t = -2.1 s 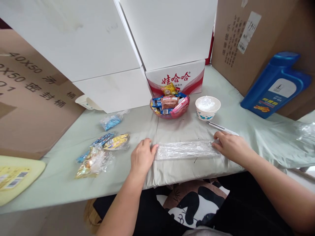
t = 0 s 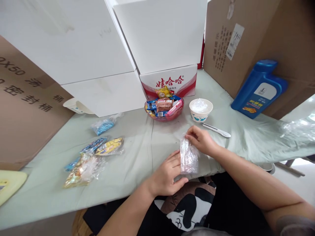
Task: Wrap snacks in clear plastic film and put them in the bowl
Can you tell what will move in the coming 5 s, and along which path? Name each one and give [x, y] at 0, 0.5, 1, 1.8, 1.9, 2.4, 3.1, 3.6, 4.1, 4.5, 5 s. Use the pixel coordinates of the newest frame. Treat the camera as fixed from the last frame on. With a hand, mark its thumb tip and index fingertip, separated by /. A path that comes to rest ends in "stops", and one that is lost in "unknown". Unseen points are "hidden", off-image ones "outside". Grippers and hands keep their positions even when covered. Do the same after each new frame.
clear plastic film sheet: [189, 156] [186, 151] [173, 156] [174, 154] [174, 155] [177, 153] [187, 123] hidden hidden hidden hidden
clear plastic film sheet: [110, 147] [110, 147] [110, 147] [110, 147] [110, 147] [110, 147] [110, 147] [110, 147] [110, 147] [110, 147] [142, 139]
yellow cookie snack packet: [110, 146] [110, 146] [110, 146] [110, 146] [110, 146] [110, 146] [110, 146] [110, 146] [110, 146] [110, 146] [142, 137]
white utility knife: [217, 130] [217, 130] [217, 130] [217, 130] [217, 130] [217, 130] [217, 130] [217, 130] [217, 130] [212, 129] [202, 129]
left hand: [187, 180]/[194, 171] [181, 161]/[174, 147] [171, 149]/[171, 145] [175, 154]/[175, 148] [173, 154]/[175, 149] [175, 152]/[173, 151] [173, 152]/[170, 148] [176, 157]/[175, 152] [178, 163]/[180, 160] [151, 154]/[157, 144] [142, 143]/[140, 134]
right hand: [185, 136]/[188, 137] [188, 129]/[192, 131] [183, 159]/[179, 138] [176, 151]/[176, 149] [176, 151]/[176, 145] [177, 144]/[179, 146] [189, 118]/[189, 122] [197, 109]/[194, 109] [202, 108]/[202, 106] [213, 130]/[211, 129] [201, 131]/[197, 127]

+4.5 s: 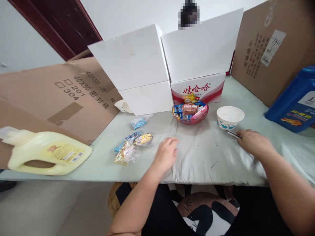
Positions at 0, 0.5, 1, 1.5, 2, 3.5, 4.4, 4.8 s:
clear plastic film sheet: [144, 139] [169, 136] [198, 150] [200, 150] [196, 149] [192, 153] [206, 150] [201, 155]
yellow cookie snack packet: [143, 139] [169, 135] [198, 152] stops
white utility knife: [239, 137] [226, 135] [211, 147] [240, 141] stops
left hand: [176, 151]/[181, 143] [170, 140]/[167, 132] [190, 142]/[191, 139] [196, 148]/[196, 149] [189, 142]/[190, 143] [189, 167]/[191, 170] [197, 164]/[196, 137] [196, 166]/[188, 139]
right hand: [241, 139]/[237, 137] [226, 137]/[222, 133] [214, 150]/[204, 146] [212, 147]/[208, 139] [203, 149]/[201, 144] [212, 172]/[216, 168] [214, 146]/[214, 136] [204, 155]/[195, 143]

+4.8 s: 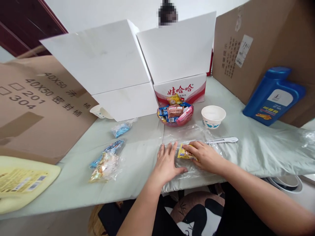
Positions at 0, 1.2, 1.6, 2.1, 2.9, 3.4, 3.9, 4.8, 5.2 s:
clear plastic film sheet: [190, 157] [179, 160] [177, 159] [181, 159] [175, 154] [174, 152] [173, 153] [174, 155] [180, 154]
yellow cookie snack packet: [187, 152] [166, 105] stops
left hand: [185, 169]/[176, 142] [165, 159]/[163, 151] [159, 158]/[157, 150] [166, 185]/[168, 168] [153, 151]/[151, 146] [148, 142]/[148, 146] [144, 144]/[142, 145] [147, 151]/[151, 148] [168, 159]/[170, 151]
right hand: [192, 158]/[182, 146] [191, 173]/[183, 155] [194, 153]/[194, 140] [198, 143]/[197, 141] [200, 138]/[196, 132] [201, 135]/[198, 133] [201, 135]/[198, 133] [199, 138]/[196, 135] [199, 139]/[198, 136]

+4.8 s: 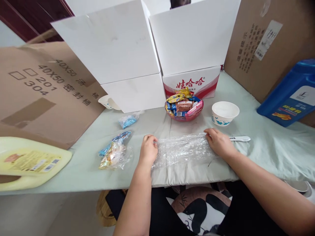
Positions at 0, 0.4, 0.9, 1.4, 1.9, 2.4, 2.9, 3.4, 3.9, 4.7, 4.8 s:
clear plastic film sheet: [181, 149] [187, 149] [184, 150] [188, 150] [190, 149] [186, 147] [184, 147] [189, 151] [211, 161] [203, 162] [203, 157]
left hand: [154, 144]/[157, 141] [175, 153]/[177, 146] [175, 157]/[178, 144] [175, 171]/[173, 165] [162, 154]/[162, 156] [159, 146]/[159, 145] [166, 150]/[167, 144] [189, 159]/[188, 148] [205, 182]/[218, 183] [207, 188]/[216, 179] [203, 178]/[212, 171]
right hand: [208, 135]/[204, 132] [207, 136]/[206, 133] [197, 165]/[191, 148] [212, 166]/[209, 161] [218, 148]/[217, 150] [210, 139]/[210, 140] [199, 168]/[191, 147] [214, 153]/[211, 156] [226, 157]/[223, 156] [201, 146]/[200, 146] [203, 141]/[203, 141]

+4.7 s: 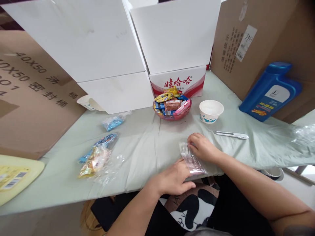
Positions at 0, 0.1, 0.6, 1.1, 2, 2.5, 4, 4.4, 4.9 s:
clear plastic film sheet: [191, 160] [192, 155] [189, 144] [182, 158] [182, 151] [184, 149] hidden hidden hidden
clear plastic film sheet: [101, 165] [101, 165] [101, 165] [101, 165] [101, 165] [101, 165] [101, 165] [104, 160] [126, 149]
yellow cake snack packet: [92, 165] [92, 165] [92, 165] [92, 165] [92, 165] [92, 165] [92, 165] [95, 159] [125, 153]
white utility knife: [232, 135] [232, 135] [232, 135] [232, 135] [232, 135] [232, 135] [232, 135] [229, 134] [225, 135]
left hand: [195, 185]/[204, 175] [192, 176]/[200, 168] [187, 156]/[179, 150] [183, 152]/[180, 150] [184, 152]/[183, 145] [182, 151]/[180, 147] [165, 156]/[167, 148] [107, 180]/[109, 160] [126, 151]/[126, 141]
right hand: [189, 144]/[189, 145] [192, 139]/[191, 140] [198, 129]/[201, 130] [191, 139]/[192, 136] [185, 148]/[184, 147] [183, 151]/[185, 145] [211, 106]/[211, 102] [224, 136]/[225, 131] [226, 135]/[219, 135]

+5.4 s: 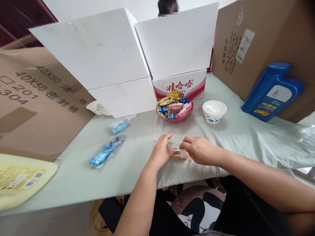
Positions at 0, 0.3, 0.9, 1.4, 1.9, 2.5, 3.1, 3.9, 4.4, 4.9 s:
clear plastic film sheet: [178, 151] [182, 151] [180, 138] [181, 140] [184, 150] [188, 155] [190, 155] [184, 153] [183, 155] [184, 169]
yellow cake snack packet: [178, 152] [182, 152] [186, 136] [188, 141] [194, 145] [192, 147] [192, 146] [184, 100] stops
white utility knife: [184, 149] [204, 144] [218, 134] stops
left hand: [176, 149]/[176, 136] [176, 149]/[179, 145] [166, 141]/[168, 140] [174, 150]/[178, 146] [172, 161]/[169, 140] [181, 158]/[173, 131] [183, 161]/[182, 142] [172, 155]/[172, 149] [173, 190]/[175, 179] [159, 183]/[160, 186]
right hand: [189, 150]/[181, 149] [207, 144]/[199, 145] [195, 140]/[192, 139] [198, 153]/[194, 154] [197, 165]/[201, 161] [203, 164]/[196, 162] [196, 152]/[188, 141] [185, 162]/[179, 144] [221, 179]/[212, 173] [224, 162]/[220, 162]

